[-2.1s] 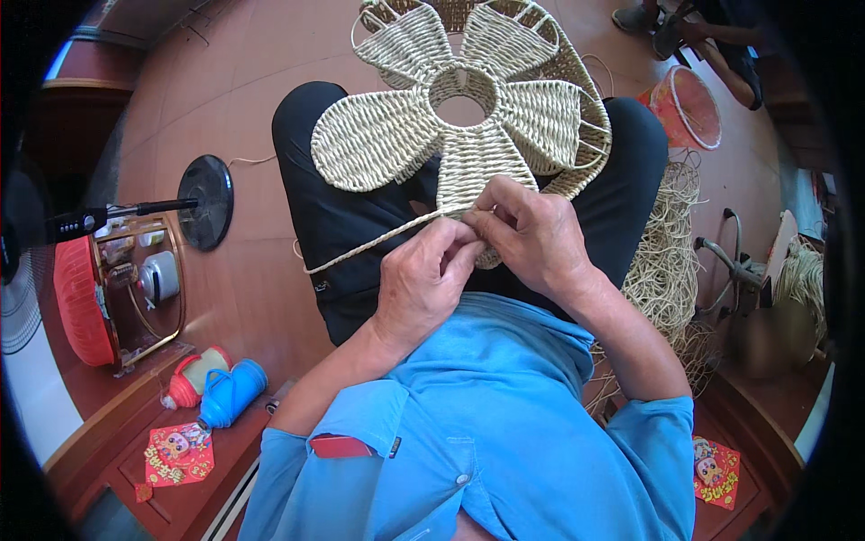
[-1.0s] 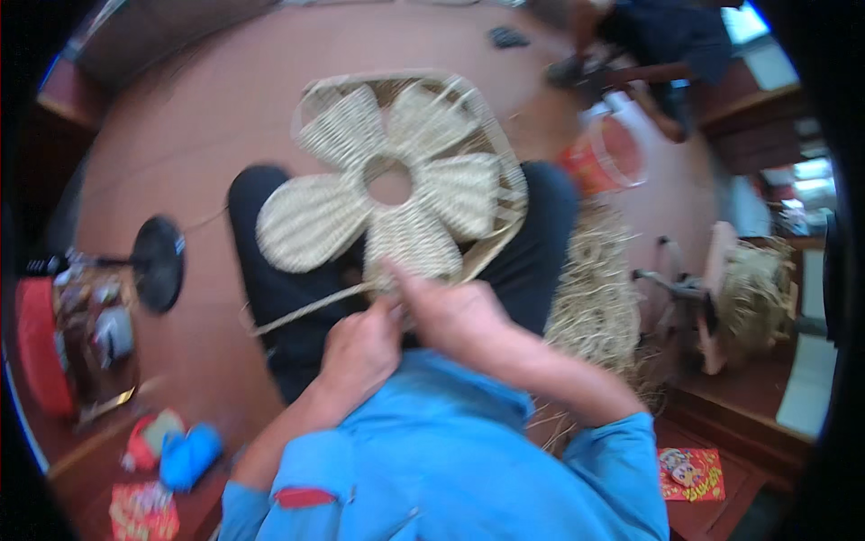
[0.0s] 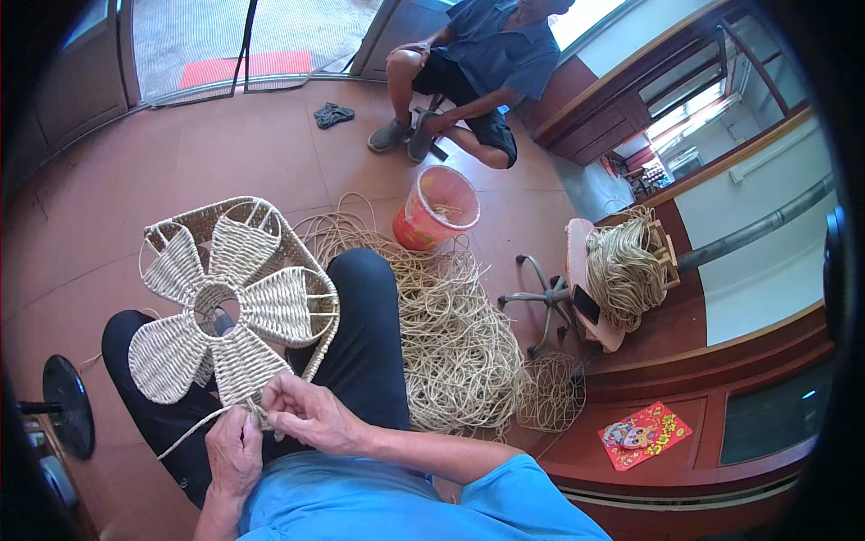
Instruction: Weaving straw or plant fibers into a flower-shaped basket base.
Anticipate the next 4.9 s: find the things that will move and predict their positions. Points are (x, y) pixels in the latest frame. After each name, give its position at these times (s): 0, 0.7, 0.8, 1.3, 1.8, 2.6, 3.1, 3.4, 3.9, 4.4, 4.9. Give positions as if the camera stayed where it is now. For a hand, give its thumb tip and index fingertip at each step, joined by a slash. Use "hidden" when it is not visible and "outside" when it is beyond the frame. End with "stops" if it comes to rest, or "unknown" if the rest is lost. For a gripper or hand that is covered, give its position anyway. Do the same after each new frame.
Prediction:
twisted straw cord: (216, 414) (215, 426) (220, 421) (301, 363) (304, 369) (222, 413) (228, 409) (246, 397) stops
left hand: (251, 418)/(246, 429) (258, 430)/(254, 427) (277, 419)/(275, 410) (283, 415)/(282, 407) (290, 406)/(286, 400) (295, 425)/(288, 403) (295, 423)/(289, 400) (300, 434)/(292, 404) (298, 439)/(287, 398) (302, 438)/(293, 401) (298, 443)/(296, 401)
right hand: (271, 416)/(269, 404) (277, 409)/(281, 402) (307, 379)/(311, 372) (348, 331)/(351, 320) (343, 403)/(333, 389) (317, 446)/(304, 398) stops

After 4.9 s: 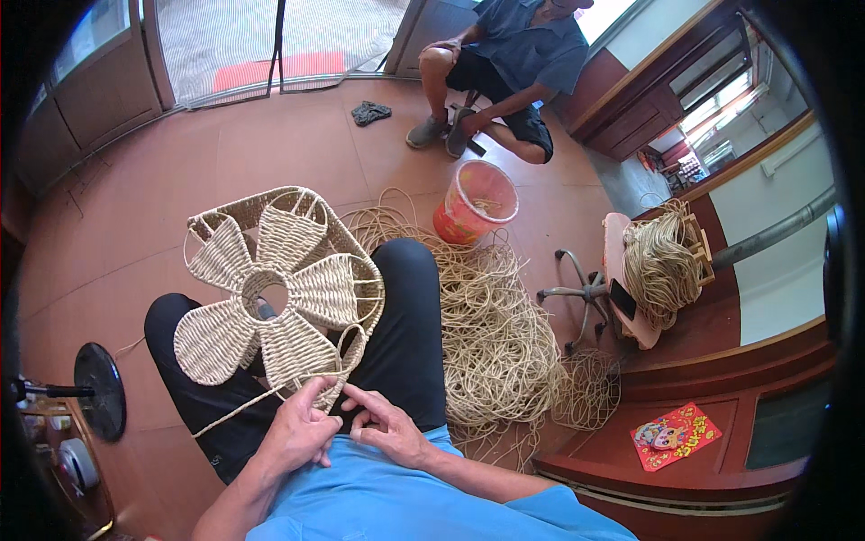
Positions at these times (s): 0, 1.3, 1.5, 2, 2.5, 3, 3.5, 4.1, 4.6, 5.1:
left hand: (337, 425)/(337, 385) (339, 421)/(334, 387) (340, 420)/(334, 386) (337, 417)/(333, 386) (337, 417)/(331, 386) stops
right hand: (356, 434)/(345, 384) (345, 444)/(342, 383) (345, 443)/(341, 383) (353, 423)/(340, 384) (347, 395)/(338, 385) (344, 386)/(344, 389) stops

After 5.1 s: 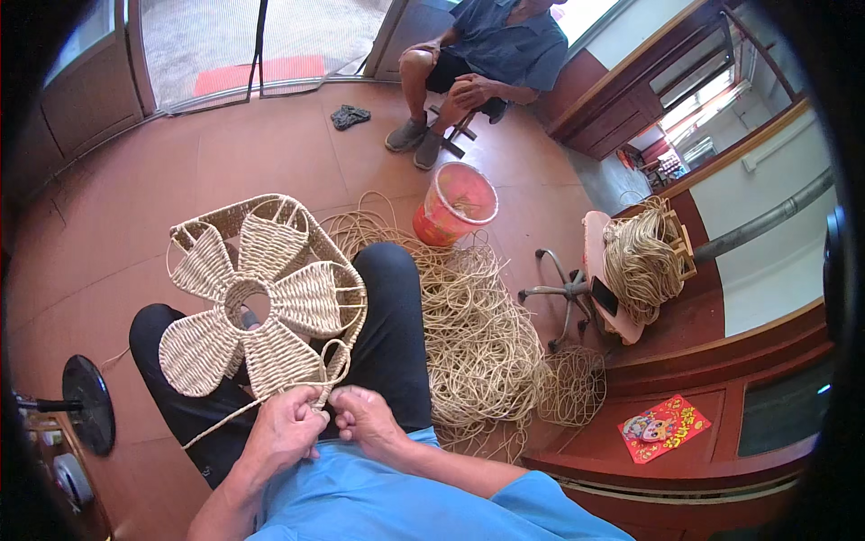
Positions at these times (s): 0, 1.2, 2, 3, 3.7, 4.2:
twisted straw cord: (274, 392) (275, 391) (286, 386) (353, 386) (323, 390) (338, 389)
left hand: (322, 419)/(324, 401) (318, 414)/(324, 394) (316, 413)/(319, 397) (274, 400)/(274, 385) (257, 416)/(249, 399) (264, 403)/(259, 395)
right hand: (331, 394)/(329, 400) (336, 394)/(346, 382) (337, 390)/(355, 388) (415, 386)/(420, 372) (414, 367)/(410, 366) (398, 383)/(396, 364)

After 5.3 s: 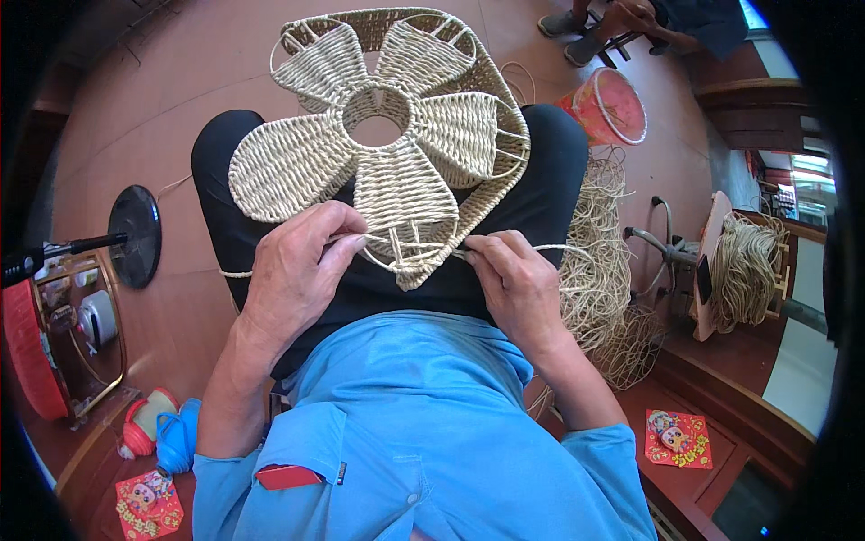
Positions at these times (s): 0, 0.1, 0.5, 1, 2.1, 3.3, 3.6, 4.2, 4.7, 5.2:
twisted straw cord: (432, 245) (430, 246) (427, 253) (479, 254) (440, 256) (427, 248) (426, 248) (475, 251) (359, 244) (339, 249)
left hand: (353, 243)/(353, 227) (354, 243)/(354, 226) (355, 247)/(355, 232) (340, 254)/(340, 239) (343, 251)/(341, 241) (355, 243)/(356, 234) (356, 242)/(357, 232) (344, 262)/(346, 248) (264, 240)/(263, 247) (223, 251)/(219, 253)
right hand: (476, 258)/(474, 245) (473, 259)/(469, 247) (476, 270)/(467, 256) (645, 252)/(644, 252) (452, 266)/(456, 251) (470, 260)/(474, 252) (482, 261)/(483, 254) (682, 271)/(683, 263) (482, 266)/(484, 248) (469, 261)/(473, 256)

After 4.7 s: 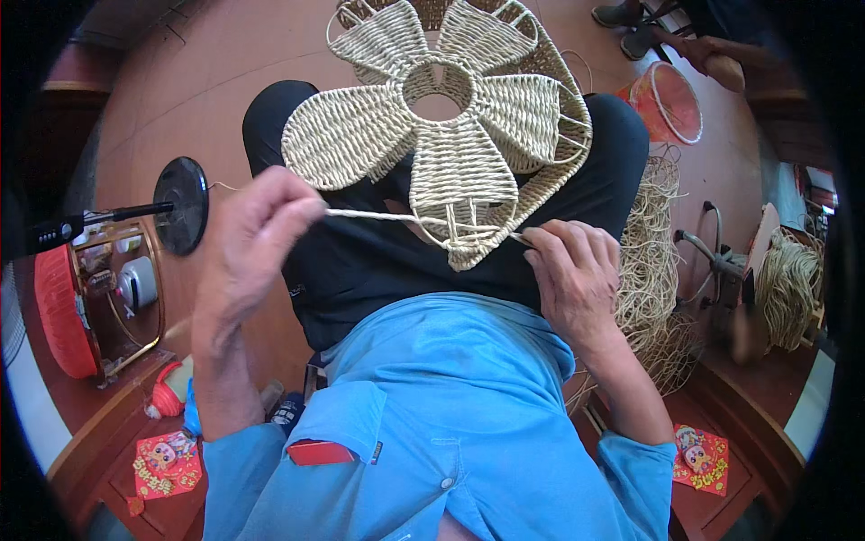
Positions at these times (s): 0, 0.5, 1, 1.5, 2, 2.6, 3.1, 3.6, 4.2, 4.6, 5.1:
twisted straw cord: (412, 219) (391, 224) (380, 227) (489, 231) (405, 210) (538, 234) (550, 256) (514, 236) (518, 240) (493, 232) (543, 222)
left hand: (314, 210)/(313, 217) (272, 220)/(267, 222) (224, 208)/(210, 252) (249, 204)/(237, 235) (264, 178)/(265, 193) (284, 172)/(286, 173) (363, 207)/(367, 198) (481, 262)/(483, 234) (502, 242)/(502, 231) (468, 224)/(459, 224) (472, 213)/(456, 213)
right hand: (535, 252)/(539, 234) (523, 246)/(527, 240) (537, 242)/(539, 237) (741, 272)/(743, 269) (524, 245)/(532, 239) (713, 252)/(711, 249) (690, 244)/(695, 227) (529, 249)/(531, 241) (534, 245)/(536, 234) (522, 264)/(512, 244) (502, 253)/(489, 226)

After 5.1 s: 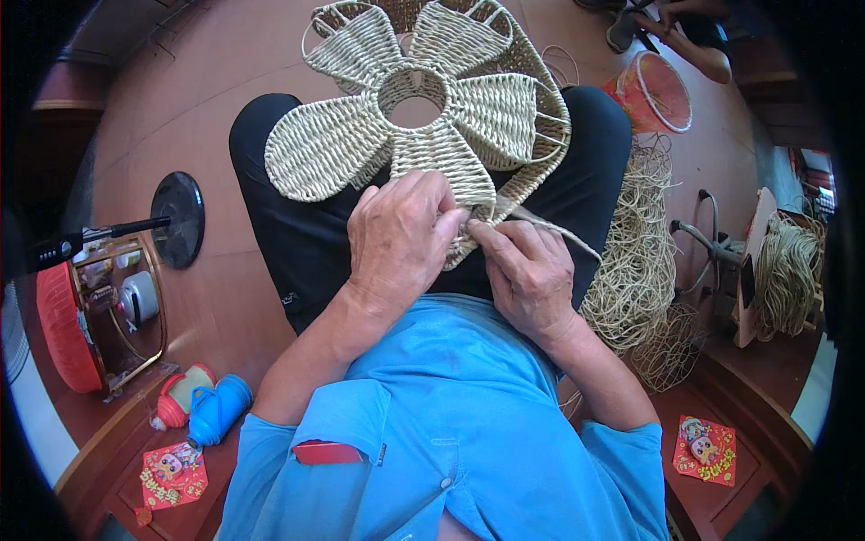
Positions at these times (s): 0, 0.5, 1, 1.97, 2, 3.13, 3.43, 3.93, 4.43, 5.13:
twisted straw cord: (530, 219) (517, 217) (509, 216) (492, 215) (492, 214) (351, 262) (397, 239) (305, 251) (384, 223) (298, 223)
left hand: (458, 214)/(442, 214) (442, 224)/(433, 192) (442, 228)/(446, 194) (403, 236)/(415, 203) (402, 239)/(413, 207) (126, 288)/(120, 288) (387, 250)/(382, 235) (84, 344)/(92, 355) (323, 257)/(320, 223) (225, 288)/(229, 276)
right hand: (491, 252)/(475, 226) (483, 255)/(467, 233) (485, 250)/(470, 230) (474, 258)/(471, 232) (471, 258)/(471, 232) (418, 249)/(433, 247) (421, 249)/(437, 246) (419, 244)/(435, 237) (421, 249)/(426, 239) (421, 253)/(432, 245)

